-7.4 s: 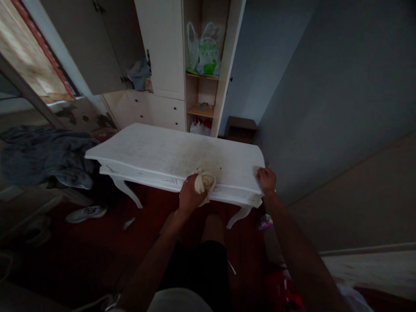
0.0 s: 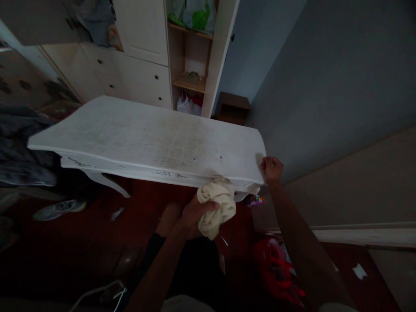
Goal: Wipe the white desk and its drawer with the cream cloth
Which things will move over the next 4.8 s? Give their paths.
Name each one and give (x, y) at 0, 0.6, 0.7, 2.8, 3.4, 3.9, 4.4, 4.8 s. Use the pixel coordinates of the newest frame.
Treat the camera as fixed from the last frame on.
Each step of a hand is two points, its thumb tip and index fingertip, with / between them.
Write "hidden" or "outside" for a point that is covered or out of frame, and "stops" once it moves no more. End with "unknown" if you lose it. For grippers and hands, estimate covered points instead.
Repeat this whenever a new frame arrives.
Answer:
cream cloth: (221, 198) (217, 145) (220, 146) stops
white desk drawer: (213, 182) (213, 182) (213, 182) (213, 182) (213, 182) (213, 194) (213, 209) (213, 215)

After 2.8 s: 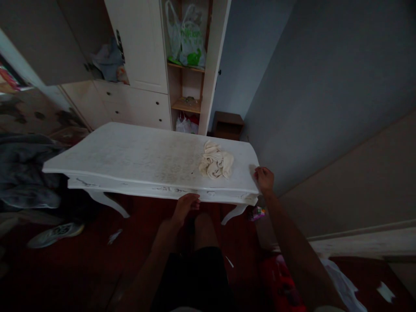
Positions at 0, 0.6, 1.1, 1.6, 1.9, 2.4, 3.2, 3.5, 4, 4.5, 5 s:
cream cloth: (216, 162) (216, 162) (216, 162) (216, 162) (216, 162) (216, 162) (211, 168) (212, 212) (224, 224) (225, 223) hidden
white desk drawer: (211, 195) (212, 194) (212, 207) (213, 221) (213, 228) (211, 231) stops
left hand: (198, 196)/(198, 197) (209, 192)/(212, 195) (211, 221)/(213, 224) (212, 249)/(213, 256) (214, 263)/(216, 266) (212, 268)/(211, 270) (211, 268)/(210, 270) (210, 268)/(210, 270) (208, 270)/(212, 269) (208, 274)/(212, 272) (206, 275)/(210, 271)
right hand: (259, 167)/(255, 172) (259, 166)/(255, 171) (259, 167)/(255, 171) (258, 167)/(254, 171) (255, 167)/(253, 171) (225, 157)/(232, 147) (211, 167)/(210, 160) (216, 207)/(209, 197) (223, 221)/(233, 205) (226, 214)/(235, 203) unknown

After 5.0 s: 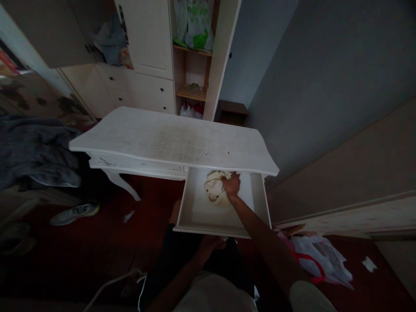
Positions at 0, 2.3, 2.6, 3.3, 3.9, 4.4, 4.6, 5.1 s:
cream cloth: hidden (198, 218) (228, 220) (247, 204) (243, 185) (244, 200) (243, 197) (238, 194)

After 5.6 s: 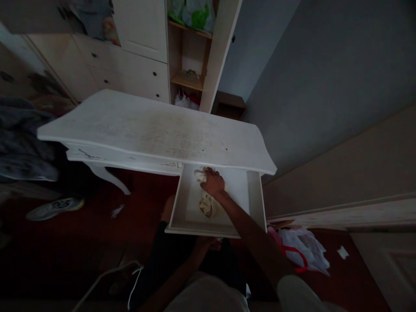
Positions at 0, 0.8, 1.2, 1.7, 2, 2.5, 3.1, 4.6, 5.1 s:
cream cloth: (207, 192) (198, 220) (201, 220) (240, 220) (237, 207) (218, 195) (200, 200) (238, 145) (238, 145)
white desk drawer: (219, 205) (220, 202) (221, 204) (219, 204) (218, 204) (218, 205) (220, 205) (219, 201) (226, 199)
left hand: (217, 237)/(219, 241) (217, 237)/(218, 240) (217, 238)/(217, 239) (217, 238)/(218, 237) (216, 238)/(217, 240) (216, 238)/(217, 240) (216, 238)/(218, 238) (219, 236)/(219, 238) (227, 226)/(228, 231)
right hand: (202, 183)/(205, 172) (189, 224)/(179, 218) (196, 227)/(186, 222) (236, 221)/(225, 211) (237, 195)/(237, 184) (217, 177)/(222, 172) (196, 187)/(191, 179) (254, 152)/(249, 150) (252, 154)/(249, 151)

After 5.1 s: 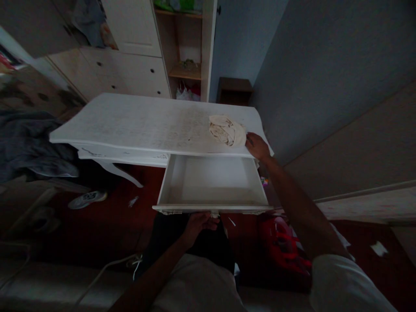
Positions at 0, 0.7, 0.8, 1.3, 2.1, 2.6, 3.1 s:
white desk drawer: (213, 186) (212, 168) (211, 165) (212, 160) stops
left hand: (210, 212)/(214, 217) (209, 181)/(212, 185) (208, 175)/(211, 180) (210, 160)/(210, 165) (205, 155)/(206, 158) (226, 129)/(219, 111) (230, 140)/(230, 124)
right hand: (245, 139)/(244, 136) (245, 140)/(244, 136) (245, 140)/(244, 136) (246, 140)/(244, 135) (247, 137)/(244, 136) (252, 134)/(247, 139) (252, 134)/(248, 139)

